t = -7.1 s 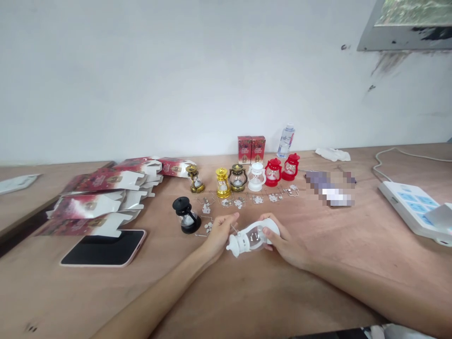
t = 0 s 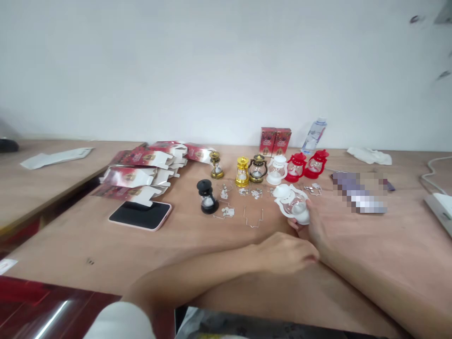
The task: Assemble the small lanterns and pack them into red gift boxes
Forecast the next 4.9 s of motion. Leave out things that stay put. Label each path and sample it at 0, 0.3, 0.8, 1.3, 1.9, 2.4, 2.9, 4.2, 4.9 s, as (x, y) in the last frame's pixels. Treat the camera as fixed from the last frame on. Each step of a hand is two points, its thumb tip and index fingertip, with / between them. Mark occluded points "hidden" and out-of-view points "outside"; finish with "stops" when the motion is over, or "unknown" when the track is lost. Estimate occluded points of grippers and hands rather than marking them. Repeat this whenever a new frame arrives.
white mini lantern: (292, 204) (292, 203) (292, 204) (288, 205) (275, 221) (275, 231) (263, 232) (237, 201) (247, 212)
left hand: (315, 262)/(314, 267) (280, 229)/(270, 230) (278, 228)/(271, 229) (272, 217)/(261, 219) (274, 225)/(266, 206) (279, 247)/(278, 214) (259, 236)/(266, 216) (247, 208)/(240, 198) (244, 216)/(245, 197)
right hand: (306, 198)/(295, 203) (306, 197)/(296, 202) (306, 197)/(296, 202) (303, 198)/(295, 204) (282, 232)/(292, 208) (279, 247)/(290, 226) (286, 229)/(281, 233) (253, 220)/(246, 206) (269, 215)/(269, 209)

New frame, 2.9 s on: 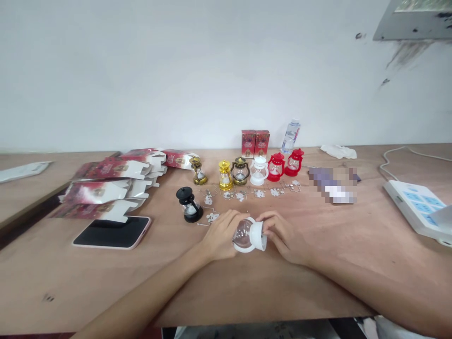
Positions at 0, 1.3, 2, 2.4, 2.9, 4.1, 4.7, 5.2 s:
white mini lantern: (248, 235) (220, 207) (231, 216) (232, 218) (231, 218) (226, 209) (229, 211) (232, 217)
left hand: (245, 240)/(250, 219) (231, 213)/(223, 203) (229, 221)/(228, 201) (229, 221)/(230, 202) (224, 223)/(229, 203) (225, 217)/(221, 193) (224, 217)/(225, 196) (222, 225)/(229, 201)
right hand: (269, 230)/(265, 235) (238, 225)/(231, 211) (252, 217)/(251, 212) (249, 220)/(244, 216) (251, 218)/(243, 219) (259, 202)/(253, 203) (246, 216)/(243, 217) (250, 213)/(246, 214)

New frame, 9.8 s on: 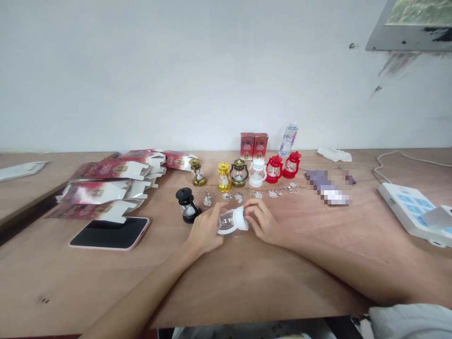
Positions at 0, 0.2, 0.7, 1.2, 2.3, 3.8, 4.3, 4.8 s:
white mini lantern: (232, 220) (231, 220) (231, 221) (231, 220) (232, 220) (229, 225) (230, 226) (243, 250)
crumpled white tissue: (328, 153) (328, 153) (328, 153) (328, 153) (328, 153) (327, 155) (345, 156) (322, 172)
left hand: (220, 231)/(228, 207) (219, 230)/(227, 206) (219, 230)/(227, 206) (219, 232)/(228, 207) (221, 232)/(228, 207) (224, 229)/(226, 205) (224, 231)/(227, 207) (235, 253)/(247, 218)
right hand: (248, 216)/(244, 217) (248, 216)/(244, 217) (248, 216)/(243, 217) (247, 218)/(245, 219) (248, 216)/(247, 218) (332, 152)/(337, 150) (341, 154)/(347, 153) unknown

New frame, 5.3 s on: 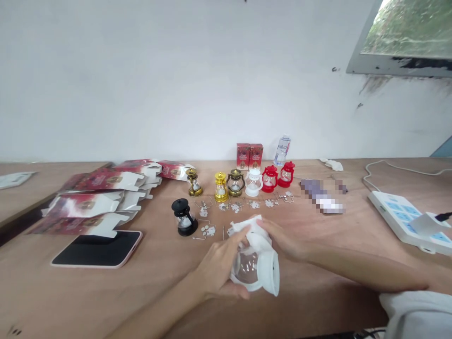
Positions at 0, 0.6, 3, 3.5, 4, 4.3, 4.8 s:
white mini lantern: (254, 267) (250, 250) (225, 229) (225, 229) (226, 229) (228, 233) (226, 225)
crumpled white tissue: (251, 231) (241, 230) (318, 156) (313, 160) (314, 162) stops
left hand: (251, 297)/(250, 225) (237, 231)/(233, 244) (212, 232)/(237, 224) unknown
right hand: (253, 223)/(250, 232) (239, 231)/(244, 233) (309, 163)/(312, 160) (311, 164)/(315, 161) (299, 148)/(302, 147) (249, 232)/(244, 224) unknown

